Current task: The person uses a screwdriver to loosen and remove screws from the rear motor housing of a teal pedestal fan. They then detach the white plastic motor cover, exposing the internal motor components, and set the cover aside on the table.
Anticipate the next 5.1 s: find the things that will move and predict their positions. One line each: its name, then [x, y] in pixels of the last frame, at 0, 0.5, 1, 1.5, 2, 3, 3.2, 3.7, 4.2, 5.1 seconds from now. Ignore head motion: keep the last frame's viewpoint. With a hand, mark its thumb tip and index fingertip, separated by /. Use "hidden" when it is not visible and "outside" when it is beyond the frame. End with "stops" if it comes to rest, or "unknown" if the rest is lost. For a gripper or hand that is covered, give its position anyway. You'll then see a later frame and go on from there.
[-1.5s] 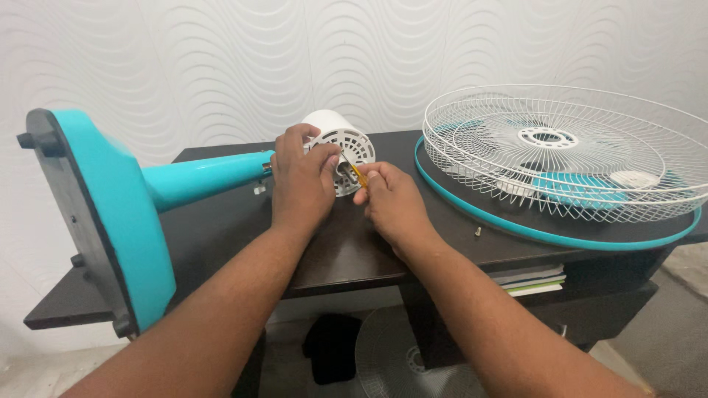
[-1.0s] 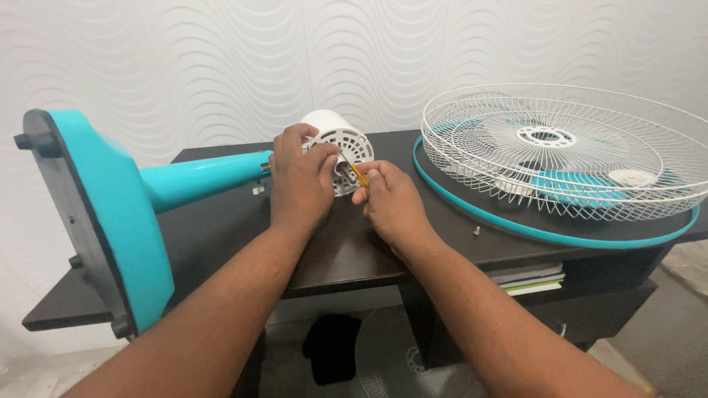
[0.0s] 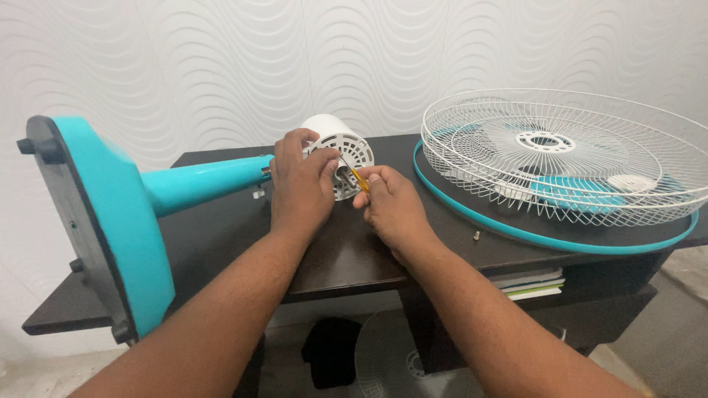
right hand: [371, 176]/[354, 178] [372, 176]/[355, 178] [373, 175]/[355, 176] [372, 176]/[354, 176] [373, 175]/[355, 177] [358, 183]/[362, 178] stops

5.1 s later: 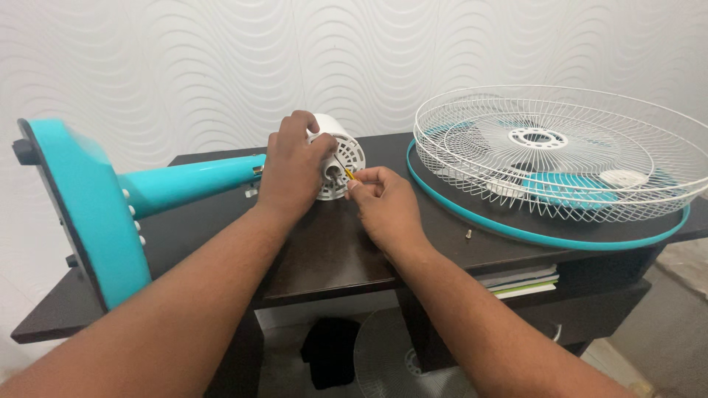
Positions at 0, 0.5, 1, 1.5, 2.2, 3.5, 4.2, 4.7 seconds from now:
yellow-handled screwdriver: [348, 174] [352, 170] [372, 169] [357, 185] [401, 197] [493, 203] [360, 195] [348, 201]
small silver screw: hidden hidden [345, 167] [339, 193] hidden [475, 235] stops
left hand: [329, 154]/[331, 149] [327, 150]/[326, 139] [341, 169]/[339, 171] [337, 180]/[340, 195] [351, 184]/[356, 205] [347, 180]/[354, 206] [290, 180]/[267, 174] [284, 158]/[281, 157]
right hand: [349, 183]/[351, 178] [352, 180]/[352, 176] [349, 171]/[349, 175] [342, 188]/[348, 178] [394, 203]/[404, 202] [486, 218]/[500, 221] [367, 203]/[368, 203] [351, 205]/[360, 222]

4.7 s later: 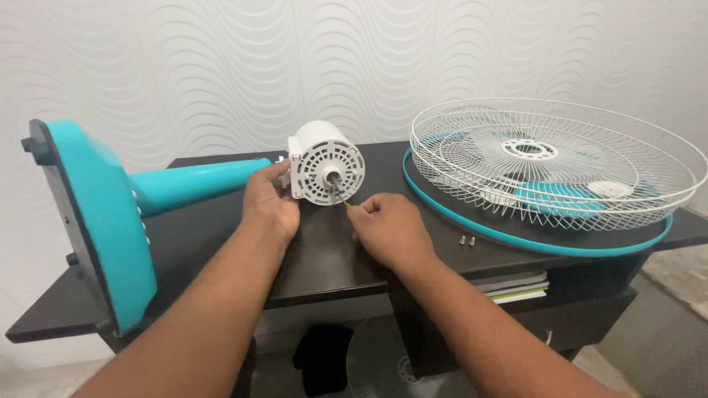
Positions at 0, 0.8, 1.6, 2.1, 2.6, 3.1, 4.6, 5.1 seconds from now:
left hand: [286, 162]/[282, 161] [316, 158]/[318, 167] [317, 155]/[314, 177] [318, 155]/[314, 181] [319, 155]/[314, 179] [320, 155]/[314, 179] [324, 158]/[317, 183] [325, 157]/[317, 187]
right hand: [352, 210]/[360, 227] [351, 206]/[354, 224] [356, 208]/[359, 227] [357, 208]/[360, 227] [357, 208]/[361, 226] [360, 214]/[362, 222] [361, 205]/[372, 222] [362, 203]/[376, 208]

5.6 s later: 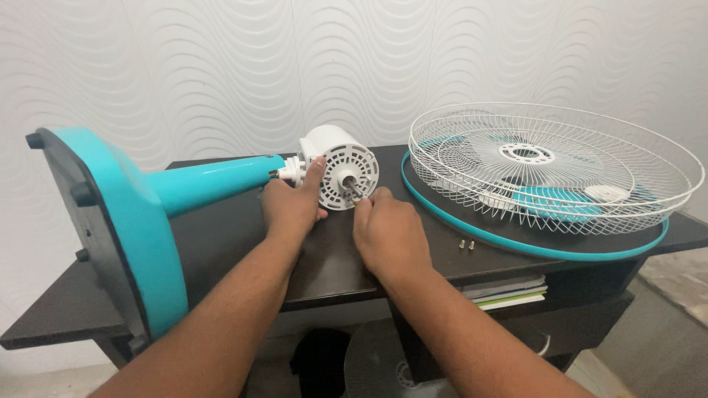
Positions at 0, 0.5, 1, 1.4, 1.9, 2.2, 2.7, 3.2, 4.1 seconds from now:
right hand: [363, 202]/[372, 206] [362, 209]/[370, 209] [360, 217]/[366, 206] [363, 216]/[368, 211] [358, 209]/[366, 213] [362, 216]/[368, 211] [359, 218]/[363, 206] [357, 225]/[368, 213] [351, 218]/[352, 204]

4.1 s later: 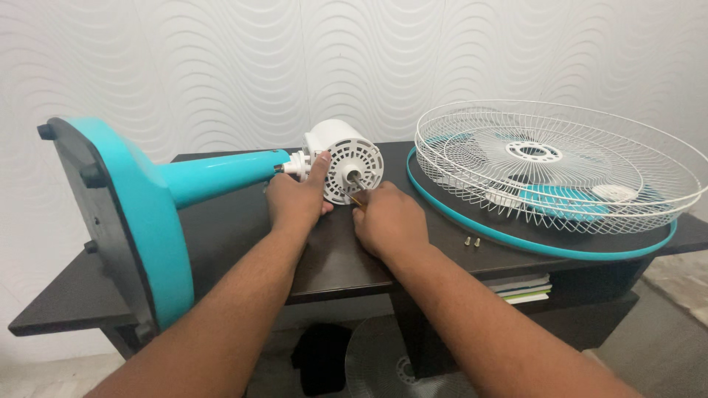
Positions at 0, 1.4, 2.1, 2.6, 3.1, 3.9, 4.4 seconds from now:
yellow-handled screwdriver: [358, 201] [351, 230] stops
left hand: [328, 154]/[319, 181] [327, 156]/[313, 176] [327, 156]/[318, 178] [326, 153]/[318, 173] stops
right hand: [355, 213]/[356, 199] [375, 209]/[360, 201] [371, 208]/[373, 209] [377, 212]/[372, 211] [393, 211]/[388, 208] [402, 230]/[386, 211] [425, 214]/[417, 205]

